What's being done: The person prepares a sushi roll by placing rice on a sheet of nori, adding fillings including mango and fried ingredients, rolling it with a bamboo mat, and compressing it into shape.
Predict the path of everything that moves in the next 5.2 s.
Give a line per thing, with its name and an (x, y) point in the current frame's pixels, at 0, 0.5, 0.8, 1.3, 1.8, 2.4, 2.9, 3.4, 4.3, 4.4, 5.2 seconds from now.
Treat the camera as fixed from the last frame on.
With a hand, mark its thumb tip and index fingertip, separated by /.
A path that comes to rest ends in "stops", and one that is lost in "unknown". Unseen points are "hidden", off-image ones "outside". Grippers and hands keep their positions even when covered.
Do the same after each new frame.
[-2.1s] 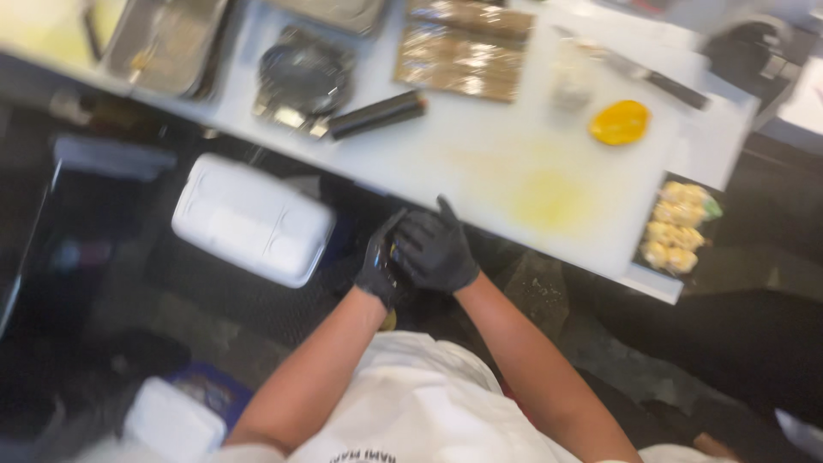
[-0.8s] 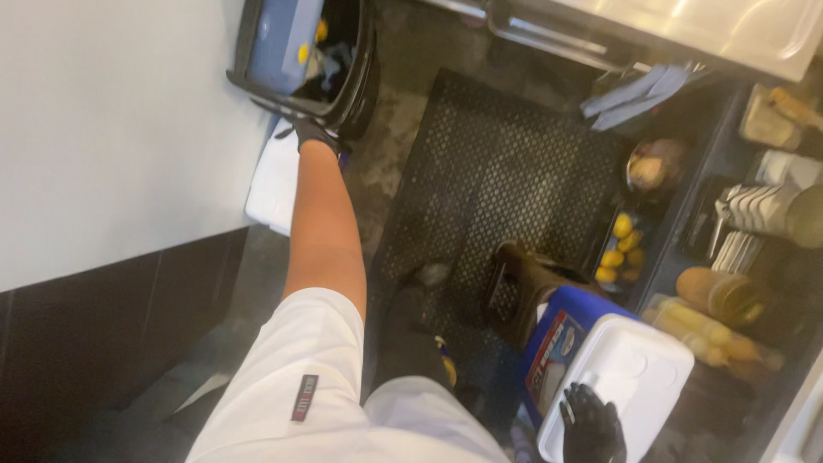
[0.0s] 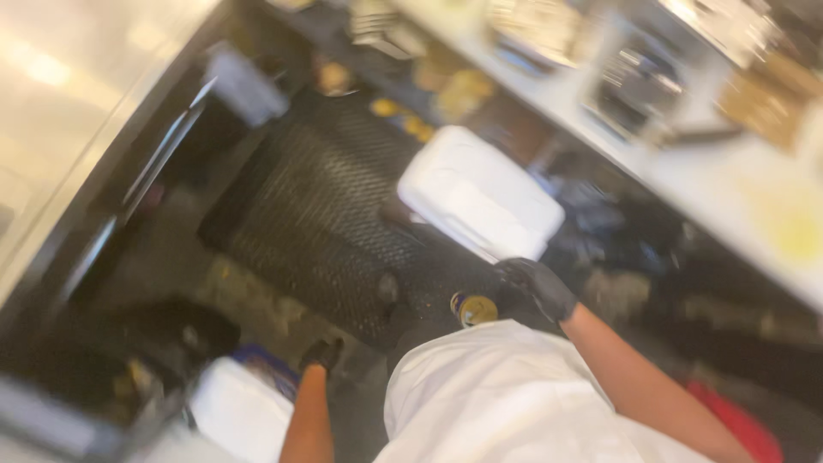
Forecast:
uncut nori-wrapped sushi roll: (701, 135) (701, 135) (701, 135) outside outside outside outside (365, 153) (419, 97) stops
shallow steel tray: (534, 28) (534, 28) (534, 28) (534, 28) (534, 28) outside outside (398, 137) outside stops
portion of white sushi rice: (722, 14) (722, 14) (722, 14) (722, 14) (722, 14) (722, 14) (711, 4) (687, 31) (648, 76) (662, 68) outside
steel pan lid with handle: (720, 23) (720, 23) (720, 23) (720, 23) (720, 23) (720, 23) (720, 23) (720, 23) (720, 23) outside outside
left hand: (341, 326)/(326, 333) (470, 218)/(461, 206) (607, 167)/(599, 143) (612, 20)/outside (549, 1)/outside outside/(271, 7) (302, 42)/(298, 21) (390, 193)/(380, 185) outside outside outside
right hand: (516, 264)/(498, 266) (570, 229)/(567, 218) (675, 139)/(672, 128) (682, 91)/(673, 85) (691, 88)/(669, 88) (685, 53)/(682, 47) (704, 6)/outside (652, 77)/(659, 54) (650, 56)/(652, 57) (667, 47)/(665, 46) outside

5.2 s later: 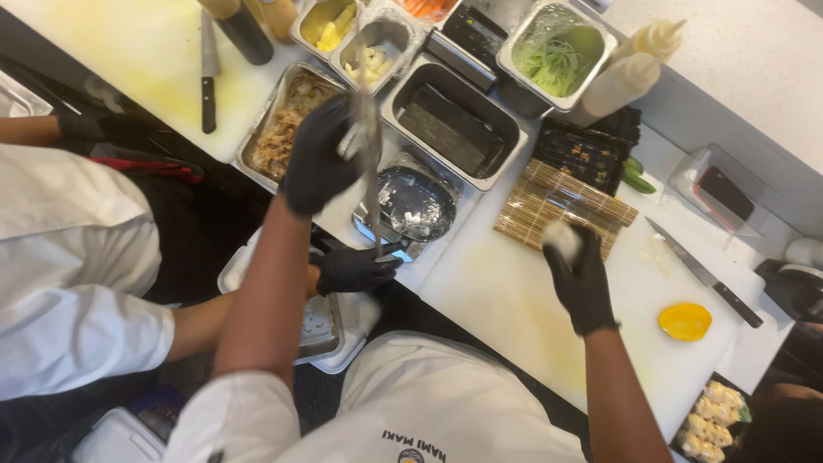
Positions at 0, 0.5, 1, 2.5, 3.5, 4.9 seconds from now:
portion of white sushi rice: (561, 240) (459, 101) (559, 129) hidden (519, 340) (520, 327)
steel pan lid with handle: (368, 148) (292, 253) (380, 122) (517, 187) stops
nori sheet: (447, 126) (430, 102) (517, 128) (562, 360) (573, 366) (554, 345)
left hand: (379, 147)/(371, 130) (329, 243)/(321, 228) (393, 148)/(391, 132) (507, 362)/(517, 343) (509, 365)/(513, 320) (536, 400)/(538, 323)
right hand: (546, 249)/(568, 227) (454, 118)/(454, 91) (554, 145)/(569, 119) (579, 303)/(594, 309) (515, 342)/(526, 321) (525, 357)/(542, 327)

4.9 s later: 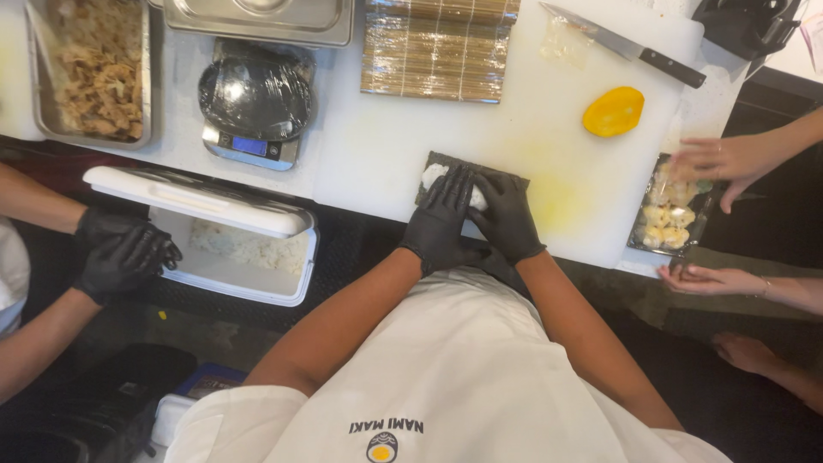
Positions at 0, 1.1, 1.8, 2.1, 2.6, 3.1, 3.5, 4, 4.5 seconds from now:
portion of white sushi rice: (453, 186) (450, 180) (455, 180) (470, 183) (484, 188) (480, 182) (465, 174) (457, 166) (461, 160)
nori sheet: (473, 190) (461, 181) (462, 181) (469, 182) (475, 182) (471, 178) (469, 175) (467, 170) (469, 163)
left hand: (488, 252)/(469, 174) (504, 251)/(493, 179) (511, 246)/(497, 175) (487, 209)/(492, 166) (468, 192)/(475, 174) (473, 194)/(482, 166) (489, 224)/(497, 175) (495, 234)/(499, 170) (507, 236)/(511, 166)
right hand: (469, 215)/(474, 177) (491, 220)/(504, 173) (492, 217)/(502, 177) (488, 212)/(500, 173) (495, 210)/(505, 177) (490, 207)/(504, 163) (506, 200)/(520, 162) (511, 197)/(519, 173) (514, 190)/(516, 184)

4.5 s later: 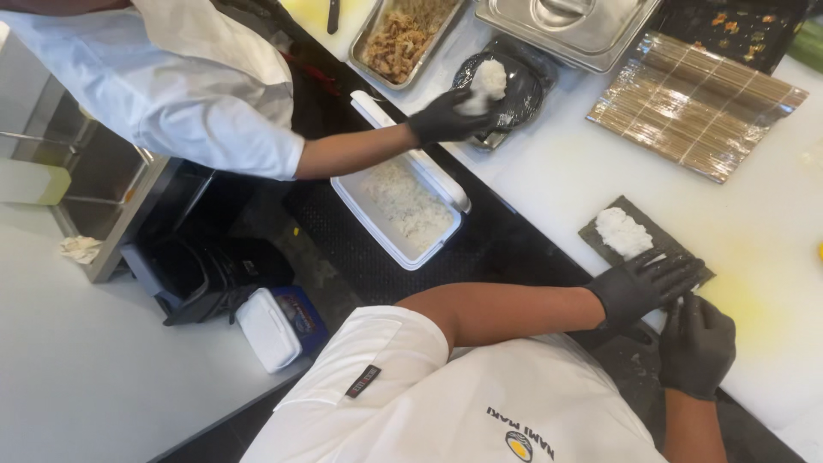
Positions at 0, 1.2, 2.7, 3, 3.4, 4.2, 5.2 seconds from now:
portion of white sushi rice: (639, 247) (656, 278) (691, 256) (692, 257) (693, 246) (683, 225) (685, 232)
nori sheet: (646, 253) (658, 280) (687, 256) (689, 256) (692, 246) (682, 228) (687, 235)
left hand: (647, 339)/(691, 278) (614, 271)/(641, 258) (623, 262)/(640, 240) (622, 251)/(635, 233) (612, 266)/(629, 241) (649, 242)/(667, 222) (694, 265)/(719, 244)
right hand: (679, 302)/(685, 298) (614, 284)/(658, 261) (645, 264)/(655, 245) (638, 264)/(649, 240) (623, 272)/(644, 244) (676, 252)/(678, 226) (710, 267)/(716, 248)

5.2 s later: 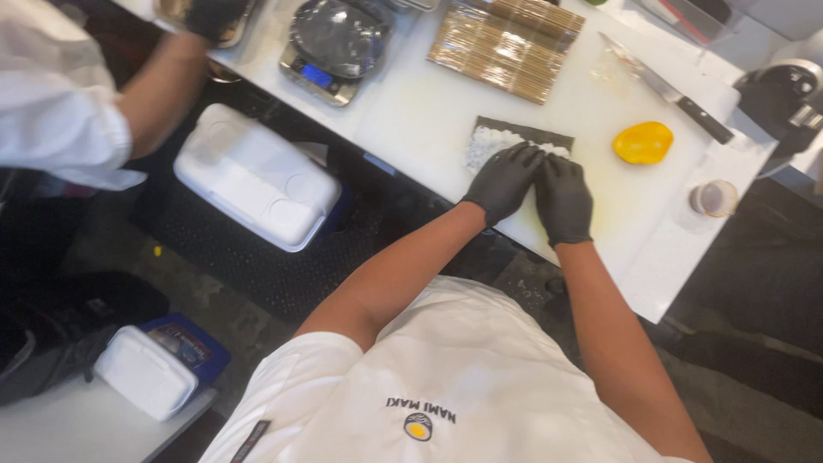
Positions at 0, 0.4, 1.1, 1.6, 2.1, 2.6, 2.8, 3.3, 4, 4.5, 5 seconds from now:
portion of white sushi rice: (517, 149) (513, 143) (522, 147) (520, 165) (539, 163) (542, 159) (545, 153) (546, 144) (530, 151) stops
nori sheet: (519, 152) (515, 145) (519, 140) (511, 170) (536, 171) (540, 164) (543, 159) (544, 149) (528, 159) stops
left hand: (530, 178)/(544, 155) (525, 181)/(534, 154) (515, 122)/(511, 97) (500, 184)/(490, 186) (490, 168)/(498, 152) (481, 182)/(495, 164) (481, 194)/(492, 168) (491, 199)/(495, 161) (502, 200)/(511, 169) (507, 204)/(511, 170) (549, 180)/(557, 159)
right hand: (541, 177)/(541, 159) (541, 183)/(540, 158) (564, 168)/(557, 159) (523, 198)/(536, 189) (564, 189)/(566, 170) (503, 189)/(510, 156) (486, 216)/(506, 166) (492, 202)/(509, 163) (518, 193)/(525, 165) (512, 204)/(524, 168) (561, 182)/(563, 161)

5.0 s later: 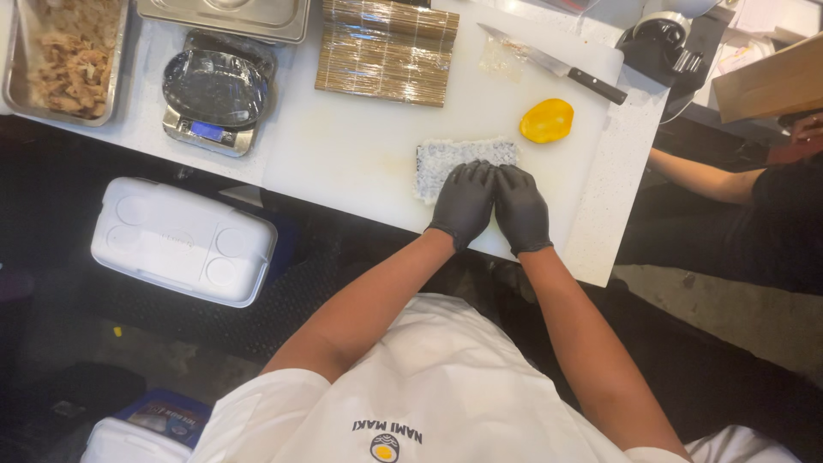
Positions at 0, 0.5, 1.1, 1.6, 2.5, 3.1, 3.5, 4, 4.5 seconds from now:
portion of white sushi rice: (465, 165) (473, 155) (484, 154) (495, 175) (495, 178) (488, 186) (486, 188) stops
nori sheet: (465, 168) (473, 157) (484, 156) (495, 177) (495, 180) (487, 187) (486, 190) stops
plastic-wrapped bamboo rolling mat: (386, 51) (386, 51) (386, 51) (386, 51) (386, 51) (386, 51) (386, 51) (386, 51) (399, 62)
left hand: (488, 189)/(490, 168) (494, 209)/(493, 176) (496, 215)/(495, 171) (454, 174)/(442, 129) (343, 220)/(340, 187) (409, 194)/(413, 185) (409, 193)/(412, 173) (403, 203)/(410, 175) (395, 107)/(401, 82)
right hand: (500, 189)/(496, 169) (502, 203)/(503, 175) (520, 208)/(510, 182) (533, 205)/(543, 185) (524, 181)/(543, 176) (517, 196)/(531, 184) (516, 192)/(528, 184) stops

